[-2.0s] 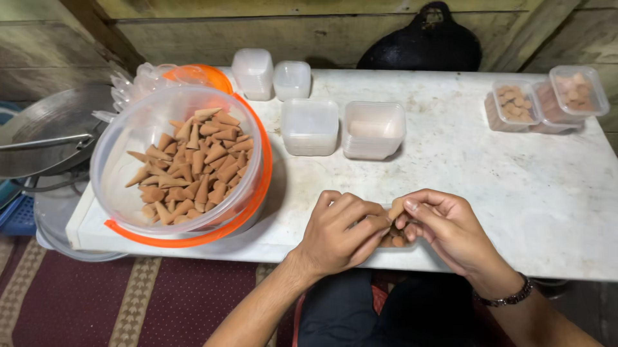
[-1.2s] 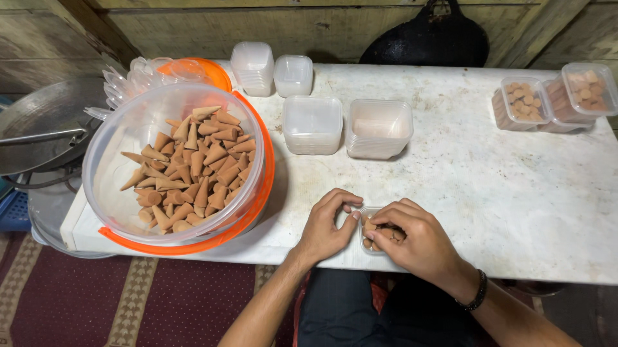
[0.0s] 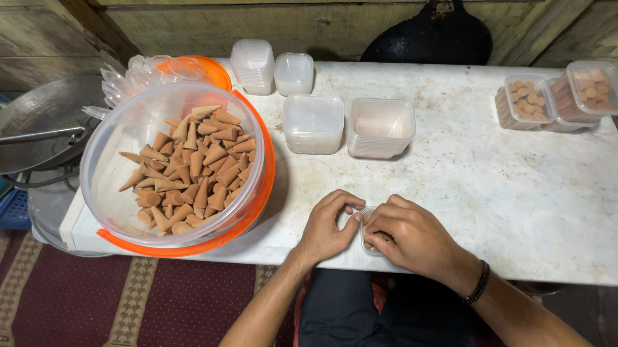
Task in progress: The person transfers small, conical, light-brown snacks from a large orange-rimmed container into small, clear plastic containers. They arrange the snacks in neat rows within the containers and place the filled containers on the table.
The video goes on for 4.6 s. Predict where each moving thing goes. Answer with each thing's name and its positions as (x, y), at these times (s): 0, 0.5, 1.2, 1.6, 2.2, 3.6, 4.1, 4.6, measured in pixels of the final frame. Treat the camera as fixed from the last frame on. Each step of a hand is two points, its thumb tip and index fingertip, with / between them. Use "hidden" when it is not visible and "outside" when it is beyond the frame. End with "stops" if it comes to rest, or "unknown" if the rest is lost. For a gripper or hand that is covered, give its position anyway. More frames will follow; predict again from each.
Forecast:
small clear plastic container of cone snacks: (380, 232) (385, 232) (392, 231) (394, 230) (394, 230) (393, 231) (386, 233) (386, 233)
left hand: (360, 214)/(365, 205) (365, 234)/(368, 221) (374, 234)/(369, 232) (373, 236)/(365, 229) (371, 246)/(361, 238) (368, 233)/(364, 232) (334, 226)/(334, 218) (352, 227)/(353, 222)
right hand: (371, 237)/(372, 238) (389, 235)/(377, 235) (406, 246)/(377, 239) (406, 244)/(378, 240) (408, 247)/(379, 242) (411, 240)/(388, 233) (402, 227)/(379, 216) (405, 231)/(381, 223)

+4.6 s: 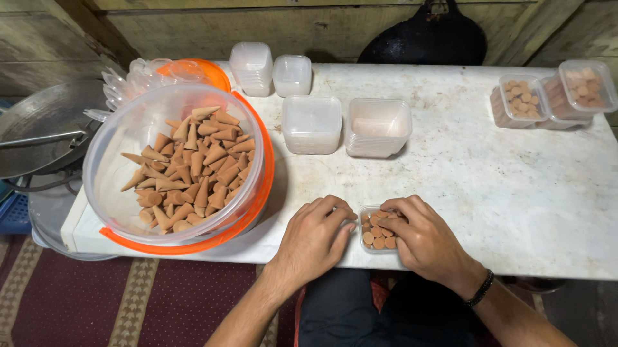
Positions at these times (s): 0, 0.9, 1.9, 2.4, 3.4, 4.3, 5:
small clear plastic container of cone snacks: (384, 230) (391, 230) (388, 229) (362, 236) hidden hidden hidden
left hand: (350, 224)/(351, 219) (362, 220)/(365, 217) (370, 228)/(362, 224) (220, 194)/(215, 193) (146, 162)/(158, 160) (176, 180)/(182, 160) (264, 229)/(267, 212)
right hand: (402, 228)/(379, 220) (427, 217)/(399, 214) (418, 224)/(384, 212) (369, 206)/(339, 206) (207, 139)/(175, 138) (216, 144)/(188, 146) (320, 203)/(311, 191)

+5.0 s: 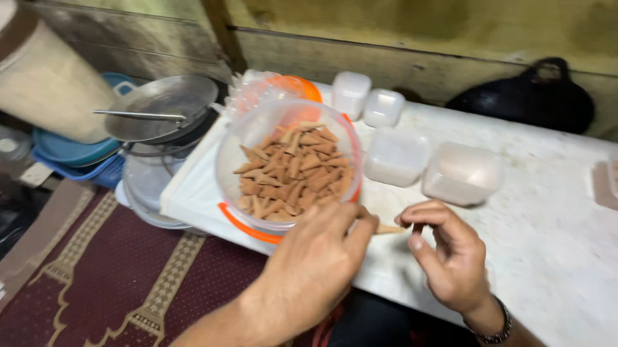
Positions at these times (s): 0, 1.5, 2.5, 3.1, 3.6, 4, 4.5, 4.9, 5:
light-brown cone snack: (388, 229) (448, 259) (435, 260) stops
left hand: (362, 243)/(370, 228) (446, 304)/(425, 277) (446, 304)/(426, 275) (448, 304)/(427, 279) (438, 266)/(438, 249) (435, 263)/(434, 250) stops
right hand: (413, 234)/(406, 220) (453, 260)/(441, 250) (433, 265)/(442, 272) (444, 260)/(440, 263) (468, 271)/(448, 270) (494, 276)/(470, 274) (495, 280)/(471, 278) (503, 281)/(479, 277) (495, 282)/(469, 280)

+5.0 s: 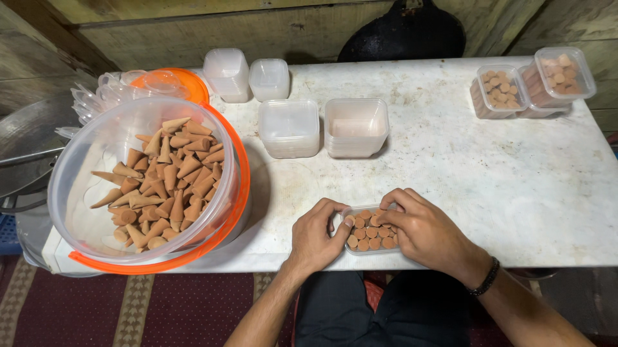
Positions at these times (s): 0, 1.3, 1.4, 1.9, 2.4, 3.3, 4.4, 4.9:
clear rectangular plastic lid: (288, 120) (288, 120) (288, 120) (289, 124) (285, 123) (376, 226) stops
left hand: (348, 221)/(347, 213) (291, 149)/(246, 127) (291, 148)/(249, 125) (291, 146)/(254, 125) (290, 144)/(254, 124) (307, 183)/(268, 157) (345, 226)/(351, 209) (349, 226)/(352, 207)
right hand: (402, 221)/(381, 226) (304, 139)/(304, 137) (303, 141)/(304, 140) (304, 141)/(308, 141) (299, 135)/(307, 138) (397, 201)/(391, 200) (395, 211)/(387, 202) (396, 214)/(387, 201)

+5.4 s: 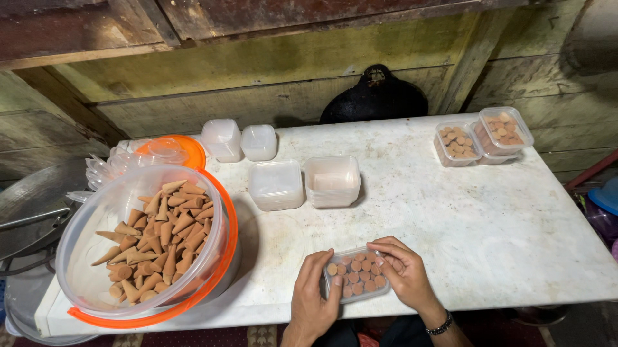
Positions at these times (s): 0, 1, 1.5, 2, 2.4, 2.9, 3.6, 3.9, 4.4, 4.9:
small clear plastic container of cone snacks: (356, 277) (354, 272) (354, 272) (354, 272) (354, 272) (356, 265) (355, 265) (364, 266) (371, 266) (371, 264)
clear rectangular plastic lid: (355, 275) (354, 270) (354, 269) (354, 270) (353, 270) (356, 263) (355, 263) (364, 264) (372, 263) (373, 261)
light-brown cone snack: (332, 269) (331, 266) (332, 266) (331, 265) (333, 257) (357, 239) (358, 239) (368, 240) (378, 241) (379, 239)
left hand: (337, 275)/(333, 253) (356, 284)/(329, 250) (349, 281)/(325, 246) (349, 280)/(326, 247) (351, 293)/(327, 241) (336, 254)/(332, 241) (358, 305)/(330, 237) (365, 298)/(338, 235) (369, 298)/(348, 235) (363, 285)/(349, 235)
right hand: (377, 260)/(367, 245) (372, 265)/(365, 247) (371, 266)/(367, 241) (372, 265)/(366, 241) (382, 258)/(376, 252) (386, 279)/(363, 242) (369, 296)/(368, 232) (377, 299)/(378, 234) (389, 295)/(392, 236) (393, 282)/(394, 240)

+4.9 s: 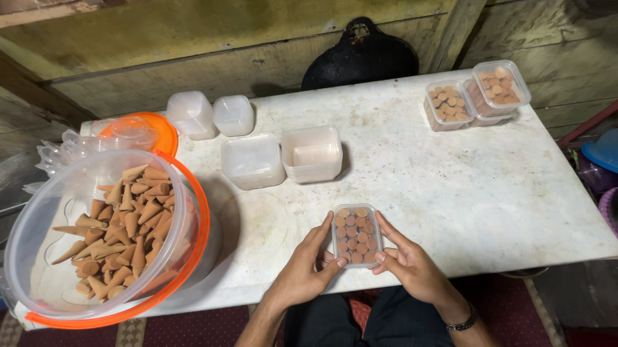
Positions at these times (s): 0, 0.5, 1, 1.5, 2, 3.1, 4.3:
small clear plastic container of cone snacks: (355, 237) (381, 217) (463, 109) (461, 98) (468, 96) (467, 91) (460, 91)
clear rectangular plastic lid: (355, 235) (381, 215) (464, 106) (462, 95) (468, 93) (468, 88) (460, 88)
light-brown cone snack: (362, 212) (389, 191) (472, 87) (469, 77) (474, 75) (473, 70) (465, 73)
left hand: (345, 260)/(331, 210) (370, 249)/(355, 192) (450, 134)/(433, 92) (453, 114)/(436, 84) (459, 114)/(438, 86) (459, 119)/(439, 84) (448, 128)/(425, 74)
right hand: (377, 255)/(379, 211) (406, 240)/(409, 198) (491, 126)/(492, 102) (482, 114)/(483, 93) (478, 117)/(484, 92) (480, 114)/(480, 90) (467, 117)/(475, 107)

